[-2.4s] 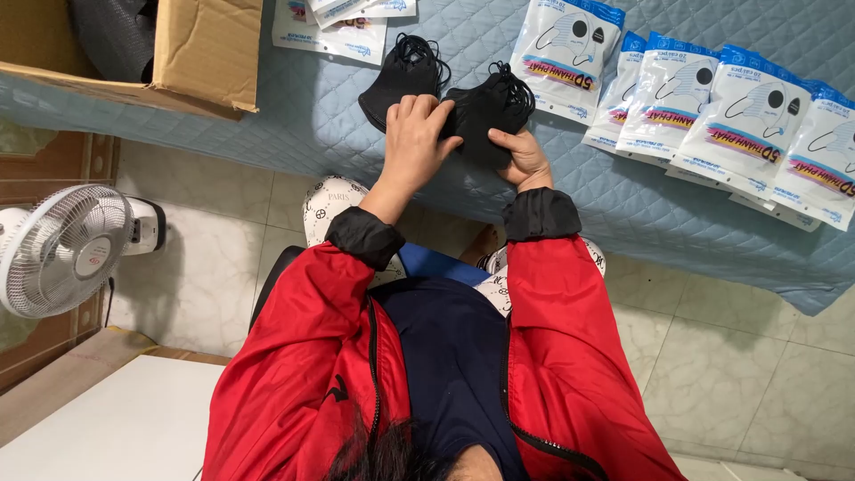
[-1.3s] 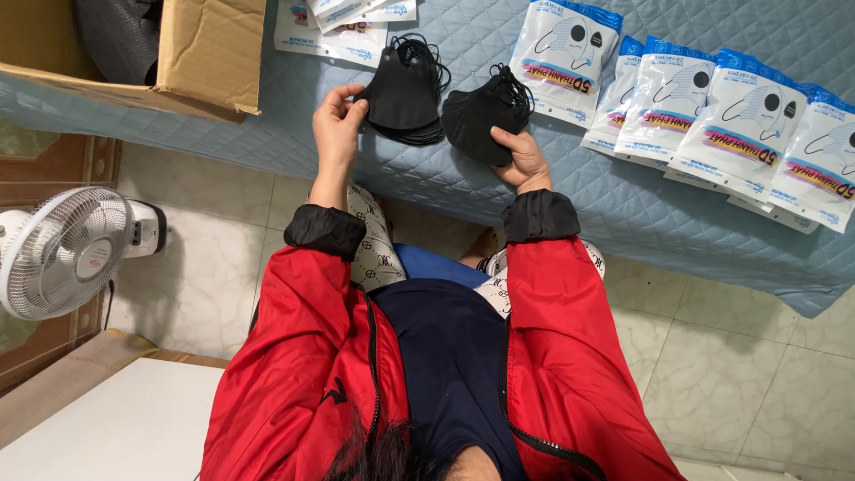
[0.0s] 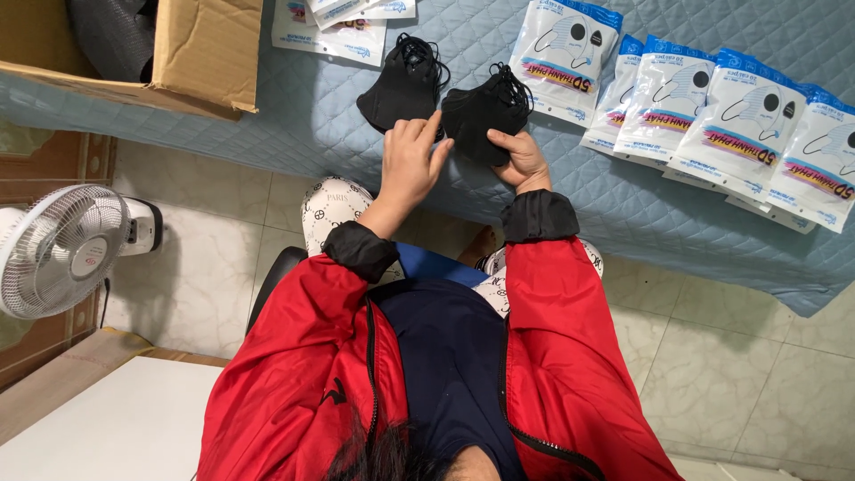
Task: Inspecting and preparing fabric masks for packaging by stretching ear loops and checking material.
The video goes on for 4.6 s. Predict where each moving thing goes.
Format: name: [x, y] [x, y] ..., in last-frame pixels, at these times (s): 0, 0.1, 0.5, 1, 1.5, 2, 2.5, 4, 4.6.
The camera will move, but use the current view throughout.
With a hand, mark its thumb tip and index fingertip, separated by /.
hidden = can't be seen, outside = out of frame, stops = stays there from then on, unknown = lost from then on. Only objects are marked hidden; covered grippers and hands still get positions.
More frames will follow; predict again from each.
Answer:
black fabric mask: hidden hidden [474, 103] [427, 81] [403, 95] [404, 95] [400, 88] hidden hidden
left hand: [452, 142]/[439, 114] [458, 142]/[440, 112] [452, 134]/[445, 131] [394, 92]/[387, 89] [369, 107]/[365, 89] [371, 108]/[365, 88] [438, 125]/[424, 93] [370, 103]/[363, 85] [377, 105]/[349, 74]

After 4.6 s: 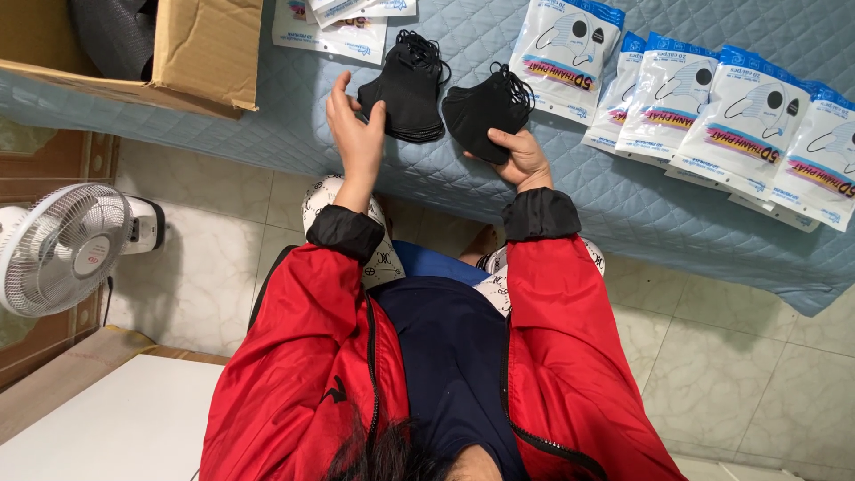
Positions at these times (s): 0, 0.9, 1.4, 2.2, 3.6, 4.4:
black fabric mask: hidden hidden [476, 103] [405, 93] [398, 87] [398, 87]
left hand: [377, 104]/[349, 74] [472, 139]/[448, 93] [450, 125]/[444, 125] [372, 104]/[368, 88] [458, 137]/[445, 99] [456, 141]/[456, 127]

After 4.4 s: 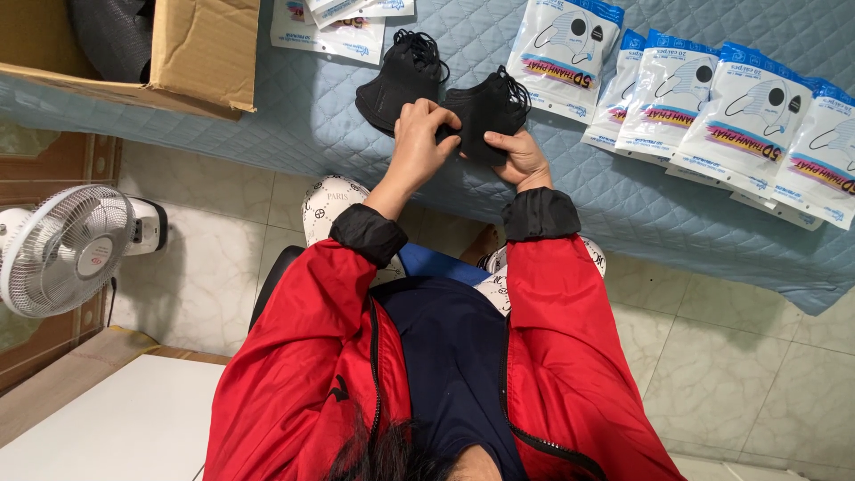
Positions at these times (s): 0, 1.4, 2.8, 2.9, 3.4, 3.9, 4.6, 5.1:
black fabric mask: [480, 111] [406, 80] [397, 86] [397, 86] [397, 86] hidden hidden hidden
black fabric mask: hidden hidden hidden hidden [477, 103] [415, 75] [402, 93] [397, 88]
left hand: [456, 140]/[456, 126] [379, 89]/[371, 63] [455, 125]/[441, 109] [456, 122]/[441, 111] [449, 116]/[443, 117] [383, 83]/[374, 76] [372, 101]/[350, 80] [456, 125]/[434, 90]

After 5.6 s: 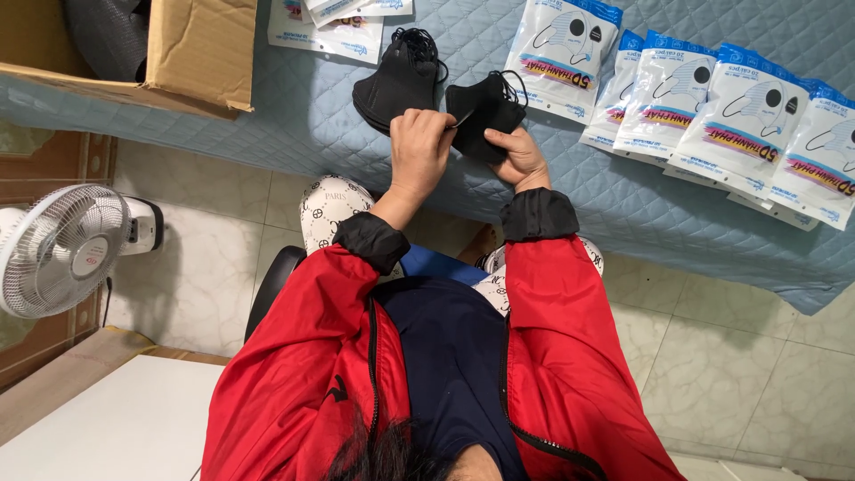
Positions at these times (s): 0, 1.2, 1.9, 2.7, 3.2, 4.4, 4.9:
black fabric mask: [477, 108] [392, 83] [392, 83] [392, 83] hidden hidden hidden
black fabric mask: hidden hidden [478, 111] [454, 81] [396, 88] [394, 85] hidden
black fabric mask: hidden hidden hidden hidden hidden [474, 102] [403, 69]
left hand: [454, 129]/[454, 118] [371, 97]/[357, 75] [460, 123]/[448, 110] [418, 86]/[412, 85] [367, 99]/[356, 83] [455, 128]/[450, 116] [370, 83]/[358, 71]
right hand: [483, 135]/[480, 108] [488, 124]/[473, 106] [484, 129]/[477, 107] [485, 130]/[477, 105] [506, 108]/[478, 99] [493, 115]/[475, 104] [494, 115]/[473, 108]

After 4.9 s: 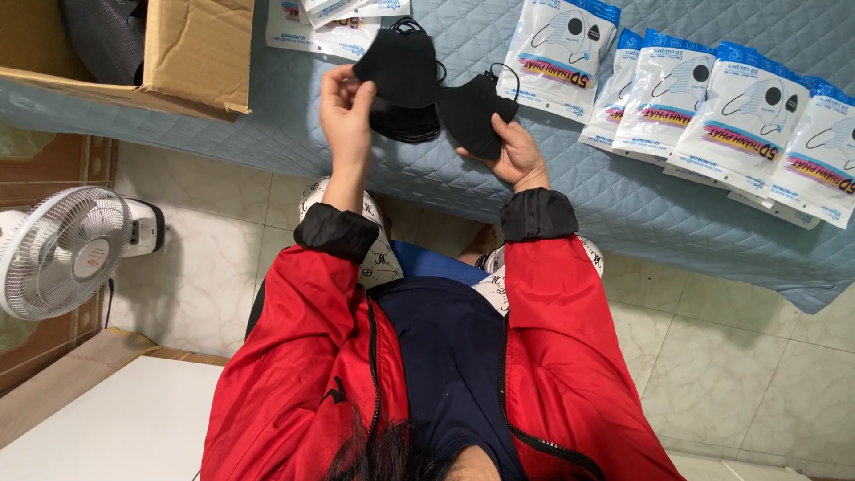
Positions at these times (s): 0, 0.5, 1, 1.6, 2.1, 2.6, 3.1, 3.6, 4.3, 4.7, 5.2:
black fabric mask: hidden hidden hidden hidden [473, 111] [467, 98] [395, 85] [389, 76] [389, 76] [389, 76] hidden
black fabric mask: hidden hidden hidden hidden hidden hidden hidden hidden [476, 110] [475, 105] [390, 86]
left hand: [368, 84]/[356, 72] [360, 100]/[343, 72] [457, 124]/[446, 83] [453, 124]/[443, 86] [450, 119]/[444, 103] [431, 97]/[430, 97] [352, 91]/[349, 83] [419, 97]/[409, 79] [448, 112]/[452, 87] [444, 103]/[454, 87] [353, 98]/[345, 74]

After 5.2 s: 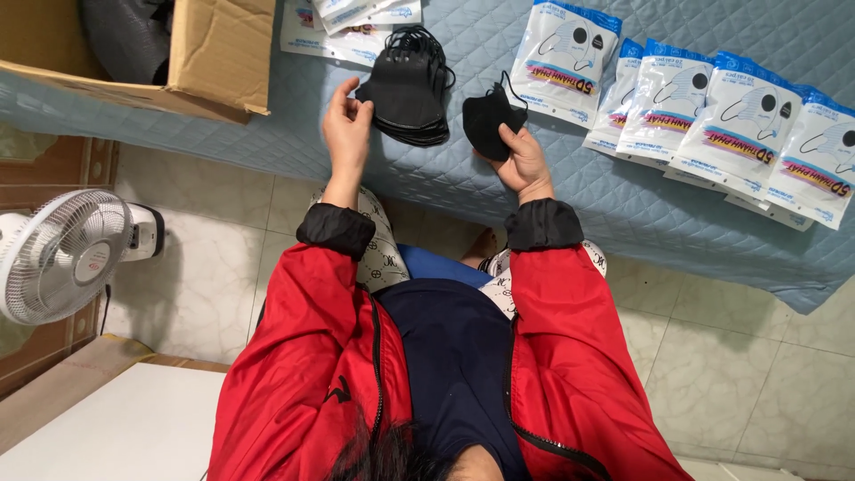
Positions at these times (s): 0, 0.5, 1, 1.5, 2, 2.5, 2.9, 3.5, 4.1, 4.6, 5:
bunch of black masks: [490, 123] [405, 92] hidden hidden hidden hidden hidden hidden hidden hidden hidden
stack of black masks: [409, 111] [370, 110] [384, 127] [408, 151] [424, 214] [393, 233] [407, 237] [306, 131] [243, 18] outside [260, 66]
left hand: [366, 104]/[358, 81] [361, 78]/[360, 70] [417, 124]/[397, 108] [430, 126]/[420, 114] [426, 156]/[356, 95] [398, 158]/[383, 137] [413, 174]/[398, 146] [380, 143]/[363, 119] [359, 99]/[348, 69] [350, 93]/[337, 58] [354, 98]/[339, 60]
right hand: [500, 126]/[489, 108] [423, 102]/[443, 75] [421, 133]/[440, 112] [445, 138]/[458, 107] [449, 137]/[453, 128] [438, 170]/[471, 146] [431, 152]/[418, 137] [395, 126]/[395, 104] outside outside outside

